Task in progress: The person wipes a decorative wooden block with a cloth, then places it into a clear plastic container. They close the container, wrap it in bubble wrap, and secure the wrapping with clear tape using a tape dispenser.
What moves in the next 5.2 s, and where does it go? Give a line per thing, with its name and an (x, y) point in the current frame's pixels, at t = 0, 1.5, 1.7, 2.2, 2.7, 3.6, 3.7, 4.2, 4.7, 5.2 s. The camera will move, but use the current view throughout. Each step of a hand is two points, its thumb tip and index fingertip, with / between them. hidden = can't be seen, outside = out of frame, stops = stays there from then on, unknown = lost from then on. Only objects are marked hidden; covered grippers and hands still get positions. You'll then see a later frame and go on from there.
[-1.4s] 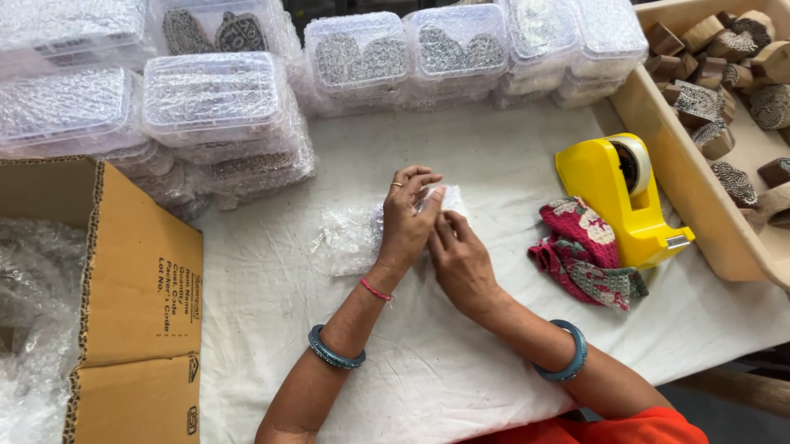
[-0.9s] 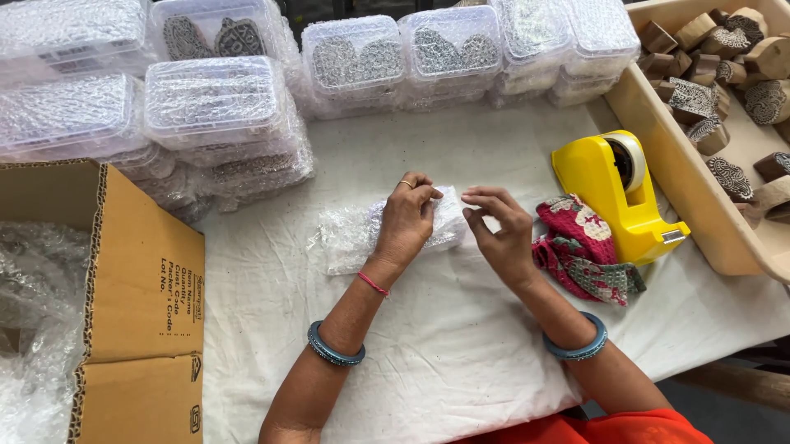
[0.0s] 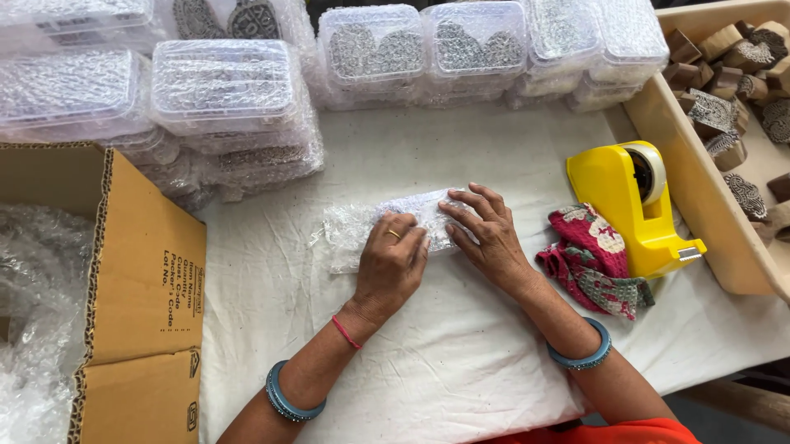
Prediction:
strip of clear tape: hidden hidden hidden hidden hidden (680, 234) (679, 234) (700, 275) (697, 283) (434, 213)
left hand: (429, 246)/(427, 228) (446, 258)/(433, 225) (444, 258)/(432, 227) (443, 258)/(434, 227) (450, 264)/(437, 222) (436, 266)/(436, 225) (434, 263)/(435, 225) (422, 246)/(434, 228) (428, 255)/(432, 224) (427, 253)/(429, 221)
right hand: (448, 230)/(441, 207) (443, 226)/(436, 206) (450, 222)/(441, 200) (443, 225)/(438, 213) (446, 226)/(441, 214) (691, 235)/(682, 231) (689, 235)/(682, 234) (707, 280)/(698, 284) (695, 286)/(693, 286) (436, 210)/(443, 208)

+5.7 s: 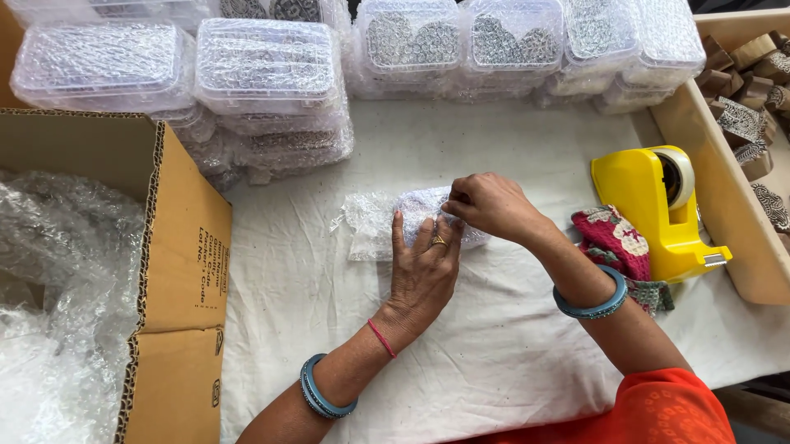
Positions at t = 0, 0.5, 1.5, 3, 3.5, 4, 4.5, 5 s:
left hand: (447, 250)/(457, 217) (451, 248)/(456, 220) (446, 249)/(459, 223) (378, 245)/(381, 233) (381, 244)/(380, 237) (380, 238)/(377, 236) (377, 233)/(371, 236) (369, 225)/(354, 204)
right hand: (446, 205)/(456, 204) (443, 208)/(473, 191) (463, 213)/(480, 175) (402, 264)/(392, 241) (396, 243)/(395, 235) (387, 198)/(389, 185) (390, 243)/(386, 211) (392, 240)/(390, 215)

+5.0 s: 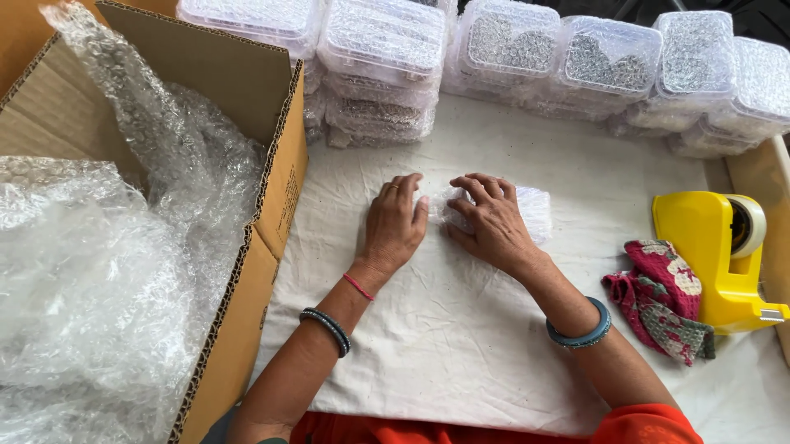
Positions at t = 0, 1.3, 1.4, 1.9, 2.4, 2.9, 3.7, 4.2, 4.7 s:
left hand: (433, 208)/(424, 186) (447, 194)/(439, 178) (448, 194)/(440, 172) (459, 181)/(462, 160) (485, 172)/(466, 165) (473, 187)/(472, 178) (472, 219)/(473, 196) stops
right hand: (449, 228)/(452, 205) (455, 232)/(473, 174) (463, 234)/(481, 178) (458, 235)/(475, 188) (473, 223)/(499, 166) (496, 201)/(499, 205) (501, 203)/(501, 212) (506, 200)/(506, 209) (516, 213)/(516, 195)

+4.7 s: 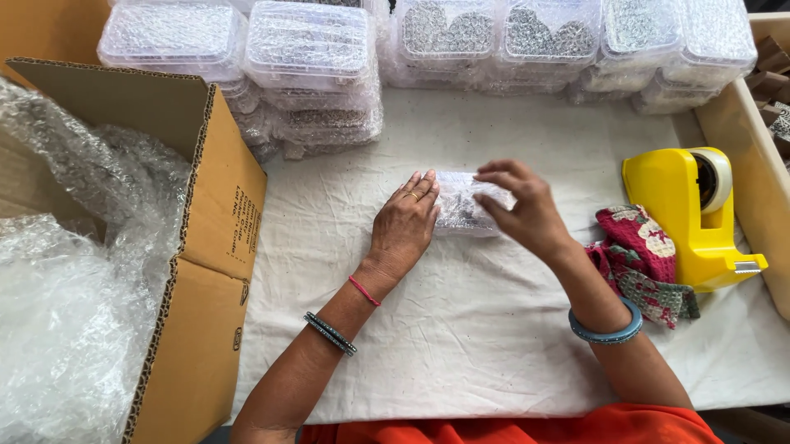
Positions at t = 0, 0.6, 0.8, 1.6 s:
right hand: (478, 195)/(475, 177) (471, 162)/(473, 165) (464, 151)/(466, 154) (486, 183)/(491, 188)

